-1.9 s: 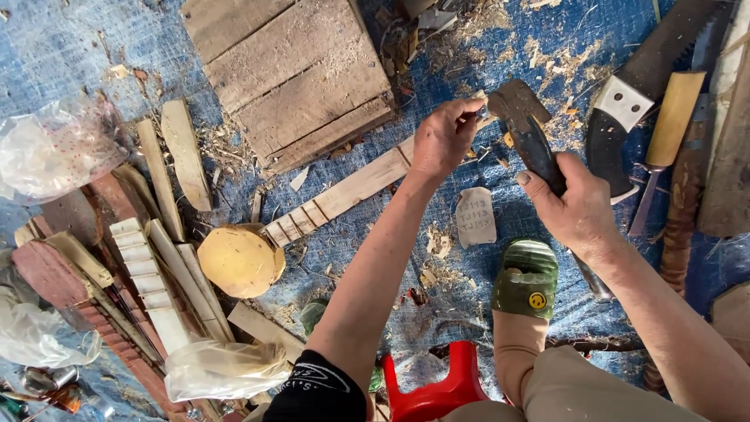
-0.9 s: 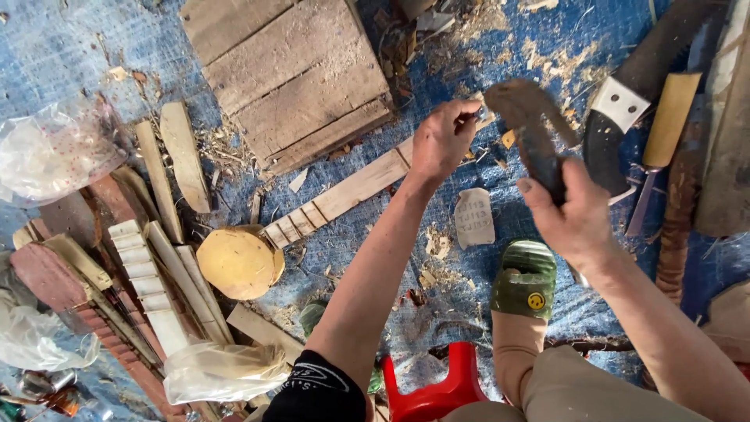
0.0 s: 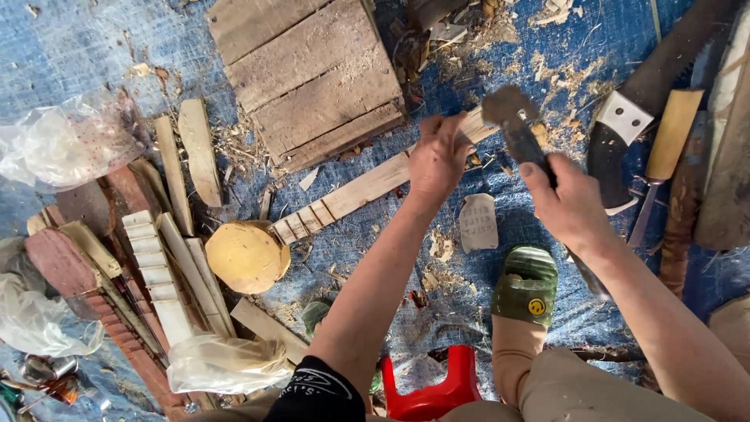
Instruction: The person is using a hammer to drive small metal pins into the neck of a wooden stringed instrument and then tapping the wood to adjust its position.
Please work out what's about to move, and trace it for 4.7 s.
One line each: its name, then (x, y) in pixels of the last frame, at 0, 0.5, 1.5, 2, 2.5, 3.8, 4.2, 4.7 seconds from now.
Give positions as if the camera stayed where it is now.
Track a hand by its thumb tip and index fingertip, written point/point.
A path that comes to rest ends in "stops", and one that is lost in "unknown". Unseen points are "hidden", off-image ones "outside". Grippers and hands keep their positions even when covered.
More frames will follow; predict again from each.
claw hammer with black handle: (531, 158) (535, 146) (540, 152) (543, 145) (533, 139) (551, 122) (555, 132) (539, 146)
right hand: (525, 162)/(531, 181) (537, 154)/(533, 175) (541, 164)/(544, 178) (538, 152)/(549, 170) (533, 149)/(547, 174) (550, 137)/(554, 157) (557, 154)/(563, 170) (544, 152)/(543, 180)

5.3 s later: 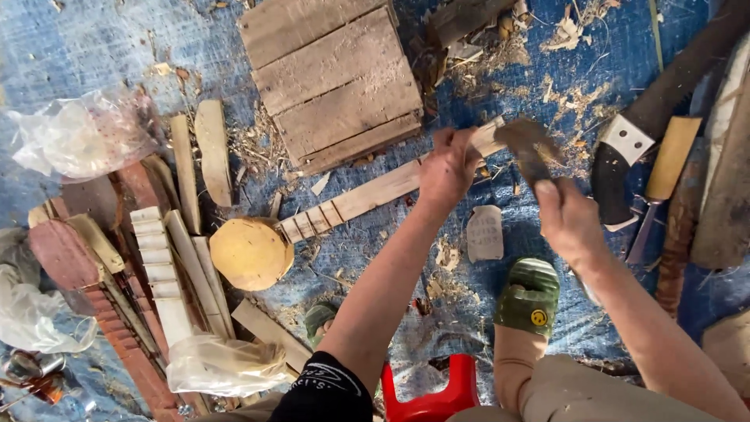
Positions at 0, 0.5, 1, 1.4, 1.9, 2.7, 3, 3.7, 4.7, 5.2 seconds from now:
claw hammer with black handle: (540, 179) (543, 179) (540, 177) (537, 174) (547, 173) (556, 176) (560, 172) (561, 165) (545, 177) (541, 178)
small metal pin: hidden hidden hidden hidden hidden hidden hidden (306, 262) (308, 261) (370, 237)
left hand: (477, 158)/(470, 131) (477, 158)/(470, 131) (474, 157)/(466, 133) (473, 155)/(464, 131) (471, 149)/(465, 128) (265, 272)/(266, 275) (301, 288)/(303, 286) (309, 265)/(305, 267) (306, 265)/(300, 264) (369, 255)/(364, 233)
right hand: (539, 184)/(544, 202) (549, 180)/(548, 209) (548, 180)/(541, 212) (546, 178)/(539, 220) (543, 180)/(542, 205) (543, 187)/(561, 189) (546, 183)/(562, 187) (548, 178)/(563, 180) (533, 196)/(554, 196) (531, 200)/(552, 199)

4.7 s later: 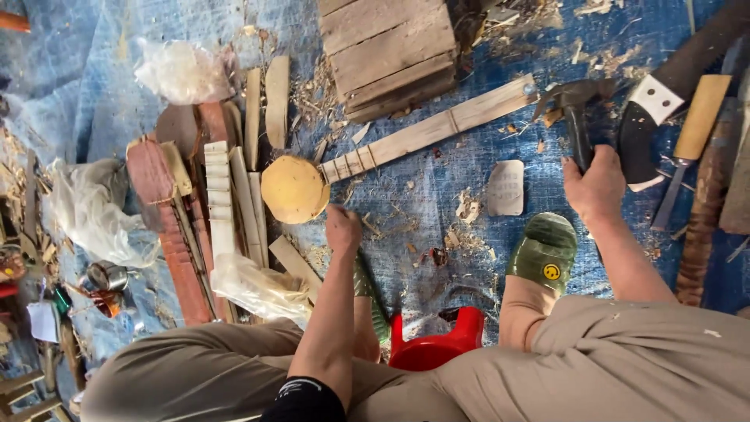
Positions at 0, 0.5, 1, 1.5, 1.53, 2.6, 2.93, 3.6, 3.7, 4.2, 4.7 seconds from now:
claw hammer with black handle: (580, 141) (576, 141) (577, 143) (577, 139) (578, 139) (580, 140) (578, 142) (579, 142) (579, 141) (586, 140) (578, 89)
small metal pin: (350, 211) (408, 186) (419, 192) (462, 148) (464, 145) (522, 74) (524, 74) (524, 77) stops
left hand: (348, 214)/(343, 213) (405, 201)/(403, 183) (425, 189)/(422, 188) (466, 152)/(464, 157) (468, 148)/(467, 152) (519, 76)/(521, 71) (519, 73)/(522, 70) (520, 76)/(524, 74) (519, 82)/(522, 78) (515, 86)/(522, 76) (520, 88)/(523, 79)
right hand: (568, 160)/(589, 161) (565, 162)/(587, 163) (566, 162)/(588, 158) (567, 161)/(590, 155) (567, 161)/(590, 155) (571, 161)/(592, 155) (571, 164)/(591, 157) (570, 163)/(590, 157) (572, 162)/(590, 157) (577, 165)/(593, 159) (565, 104)/(567, 111)

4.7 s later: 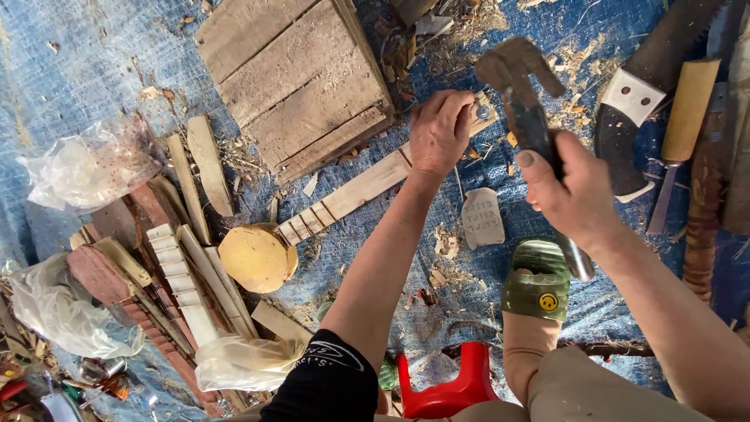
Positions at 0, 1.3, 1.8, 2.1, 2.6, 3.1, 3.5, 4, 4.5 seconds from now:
claw hammer with black handle: (536, 135) (529, 143) (540, 145) (531, 138) (549, 143) (554, 142) (550, 148) (560, 148) (519, 135)
right hand: (522, 162)/(528, 156) (523, 157)/(521, 176) (535, 170)/(538, 176) (531, 166)/(531, 161) (545, 161)/(531, 187) (554, 152)/(544, 188) (556, 161)/(545, 182) (557, 168)/(558, 180) (525, 141)/(520, 169)

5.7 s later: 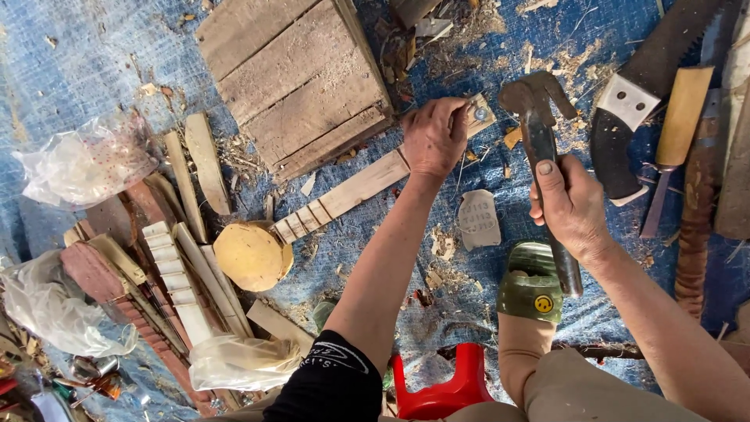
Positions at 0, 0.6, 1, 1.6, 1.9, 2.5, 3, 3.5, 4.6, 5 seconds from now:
claw hammer with black handle: (541, 148) (515, 142) (532, 136) (518, 133) (538, 133) (542, 144) (526, 148) (530, 141) (534, 147) (532, 135)
right hand: (544, 162)/(535, 185) (523, 151)/(518, 175) (537, 146)/(526, 180) (526, 143)/(515, 176) (539, 155)/(534, 166) (548, 156)/(535, 187) (532, 162)/(525, 189) (533, 154)/(525, 179) (542, 162)/(532, 188) (535, 147)/(526, 178)

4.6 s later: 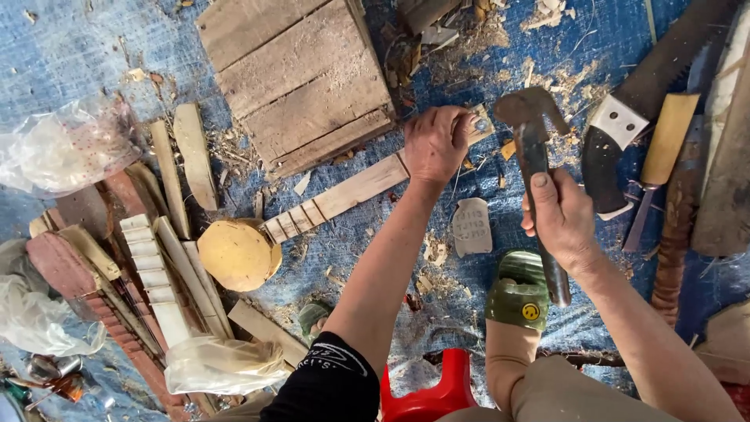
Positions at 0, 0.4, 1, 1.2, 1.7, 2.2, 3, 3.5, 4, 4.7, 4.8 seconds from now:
claw hammer with black handle: (534, 158) (534, 146) (532, 153) (522, 155) (522, 150) (539, 161) (532, 166) (533, 154) (544, 152) stops
left hand: (472, 117)/(462, 111) (474, 118)/(462, 113) (472, 116)/(464, 113) (471, 116)/(463, 113) (470, 115)/(460, 112) (450, 149)/(437, 117) (461, 157)/(445, 120) stops
right hand: (542, 173)/(529, 197) (538, 158)/(525, 188) (540, 168)/(527, 186) (524, 169)/(517, 189) (524, 164)/(517, 193) (547, 176)/(533, 196) (545, 160)/(518, 186) (541, 154)/(519, 179) (552, 151)/(532, 177) (554, 151)/(541, 167) (547, 151)/(533, 173)

